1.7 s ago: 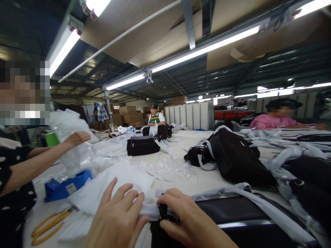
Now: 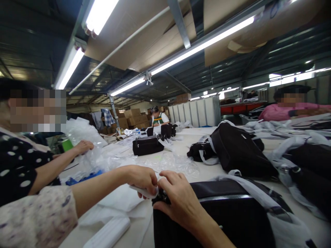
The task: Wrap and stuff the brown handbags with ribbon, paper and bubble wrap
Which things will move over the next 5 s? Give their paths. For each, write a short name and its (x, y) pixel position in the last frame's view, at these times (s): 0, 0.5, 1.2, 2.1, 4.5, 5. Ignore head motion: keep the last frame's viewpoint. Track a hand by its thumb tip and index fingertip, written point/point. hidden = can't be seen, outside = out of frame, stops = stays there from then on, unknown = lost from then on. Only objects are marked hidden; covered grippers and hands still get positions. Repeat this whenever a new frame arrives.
dark brown handbag with silver zipper: (217, 214) (216, 212) (218, 209) (214, 210) (222, 206) (222, 206)
small white wrapping paper strip: (145, 192) (142, 188) (144, 192) (156, 188) hidden hidden
left hand: (153, 197)/(153, 196) (151, 196)/(152, 198) (154, 200)/(146, 201) (155, 195)/(153, 204) unknown
right hand: (156, 205)/(157, 189) (153, 195)/(154, 200) (155, 206)/(153, 196) (161, 193)/(160, 201) unknown

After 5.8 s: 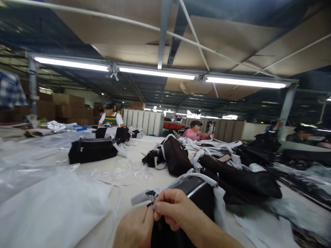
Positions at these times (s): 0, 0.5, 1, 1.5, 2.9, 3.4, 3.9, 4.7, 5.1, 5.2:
dark brown handbag with silver zipper: (189, 210) (186, 215) (184, 223) (183, 227) (176, 230) (177, 232) (179, 230) (179, 217) (179, 214) (179, 214)
small white wrapping paper strip: (142, 198) (142, 198) (142, 198) (142, 198) (148, 203) (152, 205) (149, 202) (148, 201) (149, 204) (149, 204)
left hand: (146, 216)/(153, 221) (148, 217)/(153, 221) (151, 218)/(153, 218) (147, 214)/(152, 214) (148, 209)/(146, 212) (151, 208)/(149, 209) (147, 207)/(147, 207) (144, 210)/(146, 212) stops
right hand: (155, 210)/(156, 209) (156, 201)/(162, 194) (155, 211)/(156, 199) (154, 217)/(154, 218) (154, 212)/(146, 198) (158, 216)/(151, 181) (153, 212)/(153, 173) (149, 198)/(147, 195) (153, 188)/(150, 188) (148, 190)/(147, 192)

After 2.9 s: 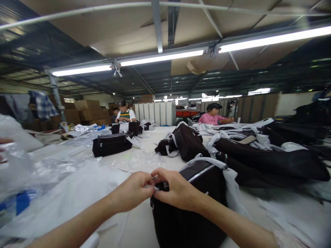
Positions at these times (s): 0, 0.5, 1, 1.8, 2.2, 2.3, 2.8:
dark brown handbag with silver zipper: (190, 210) (191, 212) (193, 211) (192, 199) (192, 197) (192, 196) (195, 200)
right hand: (158, 194)/(149, 182) (162, 197)/(154, 167) (158, 194)/(156, 160) (152, 182)/(152, 179) (153, 173)/(154, 173) (149, 175)/(151, 177) (155, 197)/(151, 204)

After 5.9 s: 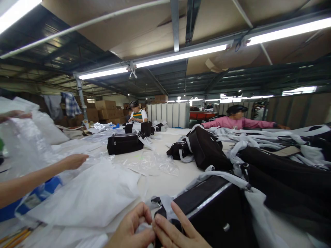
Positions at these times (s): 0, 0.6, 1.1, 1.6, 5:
dark brown handbag with silver zipper: (209, 217) (207, 206) (187, 169) (164, 130) (162, 142)

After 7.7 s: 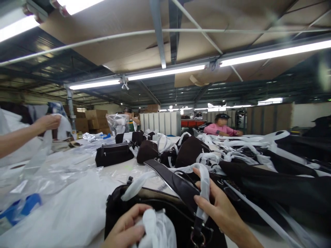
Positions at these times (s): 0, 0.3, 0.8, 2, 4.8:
dark brown handbag with leopard charm: (168, 214) (165, 218) (166, 219) (161, 214) (160, 196)
coiled strap wrapped in white paper: hidden (149, 176) (163, 181) hidden hidden
right hand: (195, 193)/(195, 170) (197, 202)/(190, 178) (201, 196)/(198, 181) (198, 178)/(197, 189) outside

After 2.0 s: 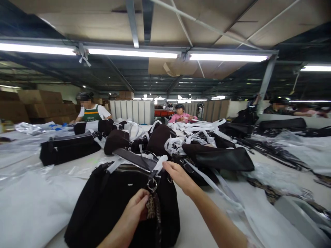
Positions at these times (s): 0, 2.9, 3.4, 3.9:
dark brown handbag with leopard charm: (124, 205) (124, 187) (125, 202) (118, 205)
left hand: (152, 194)/(153, 200) (152, 202)/(151, 192) (147, 213)/(149, 197) (150, 205)/(150, 195)
right hand: (162, 162)/(161, 172) outside/(274, 224) unknown

